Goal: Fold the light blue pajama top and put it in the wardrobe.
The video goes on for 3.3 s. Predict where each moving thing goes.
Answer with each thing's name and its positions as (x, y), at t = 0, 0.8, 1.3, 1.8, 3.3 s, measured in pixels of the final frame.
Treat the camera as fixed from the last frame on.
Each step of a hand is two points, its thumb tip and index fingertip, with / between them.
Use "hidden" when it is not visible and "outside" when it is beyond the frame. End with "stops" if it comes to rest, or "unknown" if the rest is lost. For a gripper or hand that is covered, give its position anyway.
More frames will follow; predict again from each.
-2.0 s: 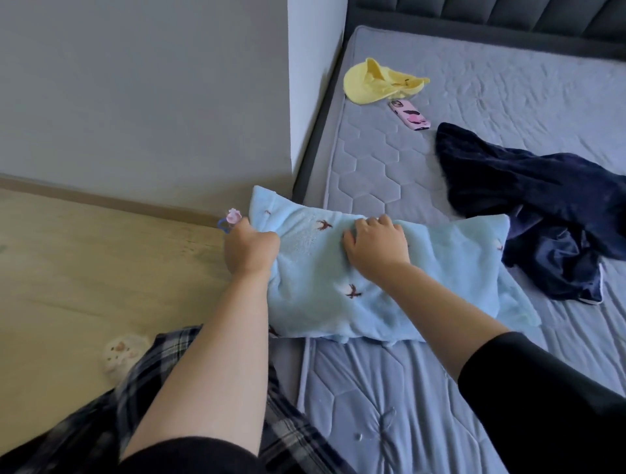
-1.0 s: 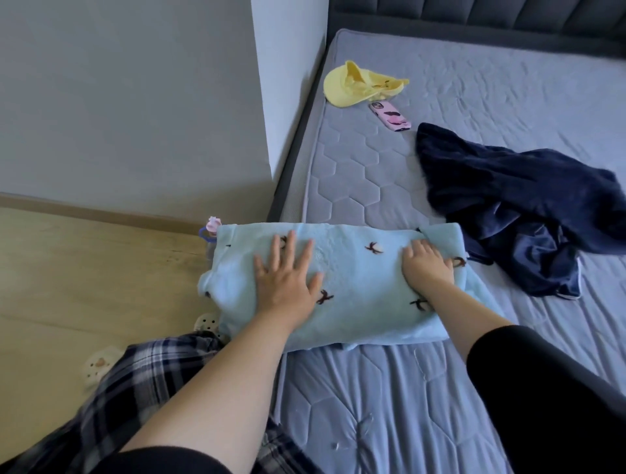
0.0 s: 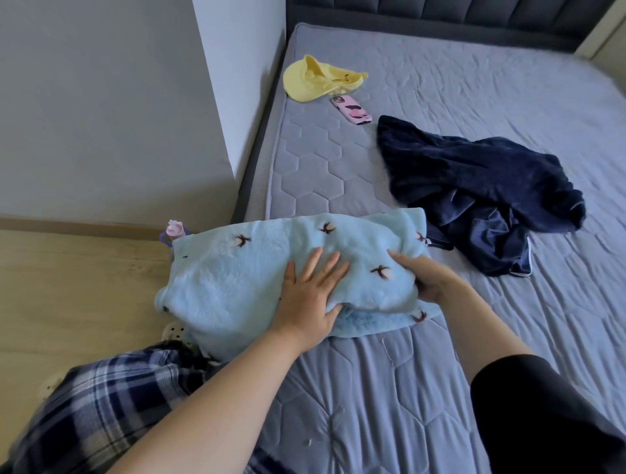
light blue pajama top: (298, 279) (307, 279) (333, 247) (287, 270) (282, 290)
left hand: (343, 296)/(346, 259) (348, 316)/(353, 280) (363, 280)/(378, 247) (208, 222)/(251, 225) (282, 263)/(263, 235)
right hand: (385, 251)/(380, 254) (389, 243)/(403, 257) (400, 178)/(405, 172) (261, 230)/(286, 236) (290, 220)/(288, 197)

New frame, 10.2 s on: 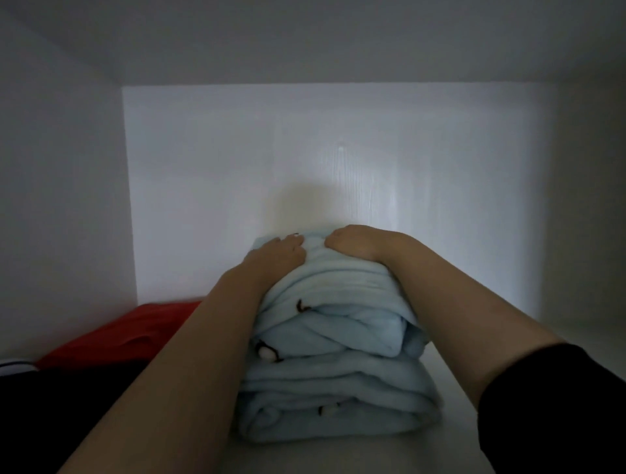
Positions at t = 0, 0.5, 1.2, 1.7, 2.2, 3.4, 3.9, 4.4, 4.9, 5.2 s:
light blue pajama top: (337, 298) (323, 300) (402, 298) (393, 279) (443, 241) (515, 338) (494, 331) (463, 342) (504, 325) (509, 322)
folded light blue pajama pants: (337, 399) (337, 399) (337, 399) (337, 399) (308, 366) (272, 349) stops
left hand: (296, 251)/(293, 237) (280, 260)/(272, 266) (343, 360)/(317, 261) (334, 313)/(284, 274) (379, 276)/(367, 257) (466, 306)/(457, 300) (466, 279)/(446, 280) (431, 308)/(418, 305) (468, 271)/(450, 268) (490, 271)/(451, 254)
right hand: (322, 241)/(326, 241) (313, 239)/(316, 229) (447, 276)/(476, 219) (370, 279)/(426, 216) (482, 194)/(493, 174) (518, 322)/(479, 313) (492, 274)/(483, 265) (458, 294)/(461, 283) (526, 262)/(520, 273) (536, 267)/(523, 262)

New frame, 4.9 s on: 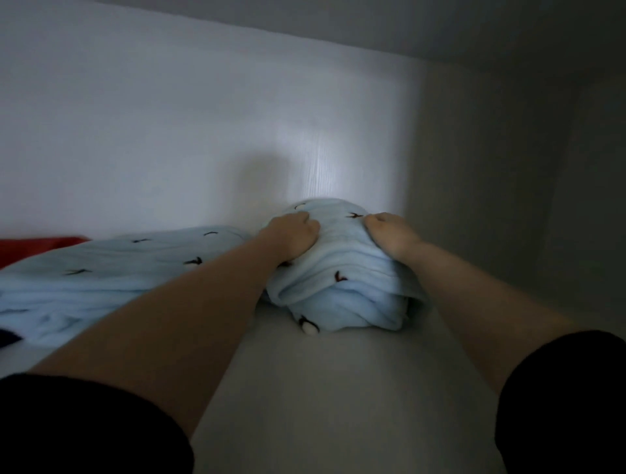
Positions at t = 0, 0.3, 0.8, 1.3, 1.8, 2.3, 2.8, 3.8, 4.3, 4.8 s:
light blue pajama top: (342, 269) (342, 265) (329, 270) (334, 271) (321, 272) (327, 279) (324, 269) (291, 265) stops
left hand: (313, 219)/(309, 218) (325, 218)/(307, 204) (295, 223)/(281, 205) (324, 258)/(332, 228) (300, 203)/(302, 207) (314, 231)/(306, 234) (304, 216)/(292, 224) (303, 219)/(297, 170) unknown
right hand: (364, 215)/(367, 227) (365, 218)/(367, 216) (364, 223)/(372, 252) (385, 208)/(389, 211) (355, 225)/(358, 238) (346, 233)/(339, 244) (355, 213)/(360, 221) (363, 204)/(382, 176) unknown

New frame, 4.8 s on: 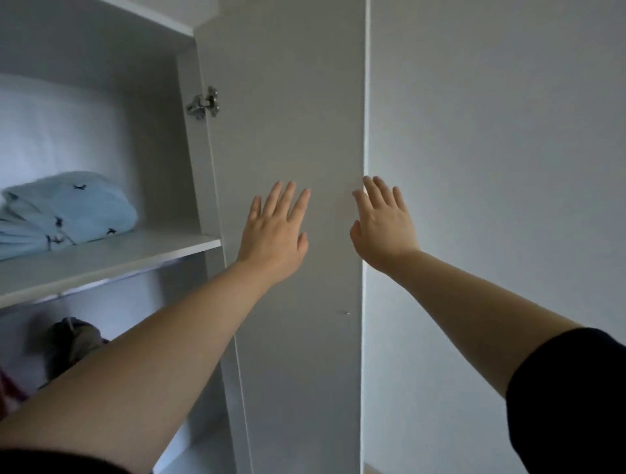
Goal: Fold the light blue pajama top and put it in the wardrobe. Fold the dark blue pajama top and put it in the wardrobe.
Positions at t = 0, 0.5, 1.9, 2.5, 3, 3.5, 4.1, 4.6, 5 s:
left hand: (302, 230)/(301, 185) outside outside outside outside outside outside unknown
right hand: (360, 220)/(359, 191) outside outside outside outside outside outside outside outside

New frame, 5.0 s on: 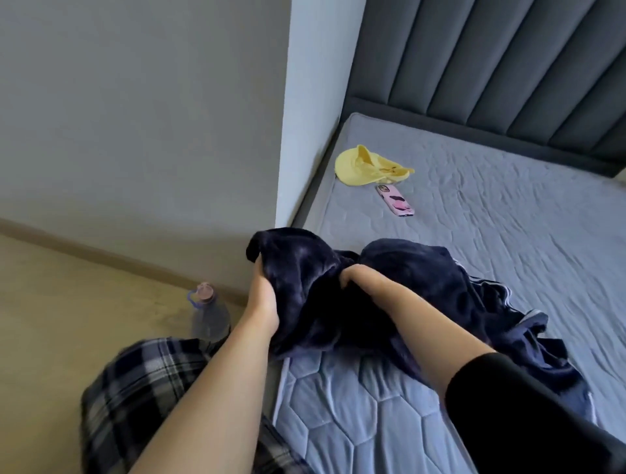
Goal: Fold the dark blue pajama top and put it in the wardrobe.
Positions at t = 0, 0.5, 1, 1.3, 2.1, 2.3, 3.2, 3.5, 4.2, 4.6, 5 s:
dark blue pajama top: (357, 293) (329, 302) (350, 322) (329, 326) (341, 305) (330, 314) hidden hidden hidden outside hidden
right hand: (344, 288)/(343, 289) (319, 277)/(343, 260) (384, 293)/(373, 290) (350, 266)/(360, 254) (378, 234)/(381, 237) (344, 248)/(330, 248) unknown

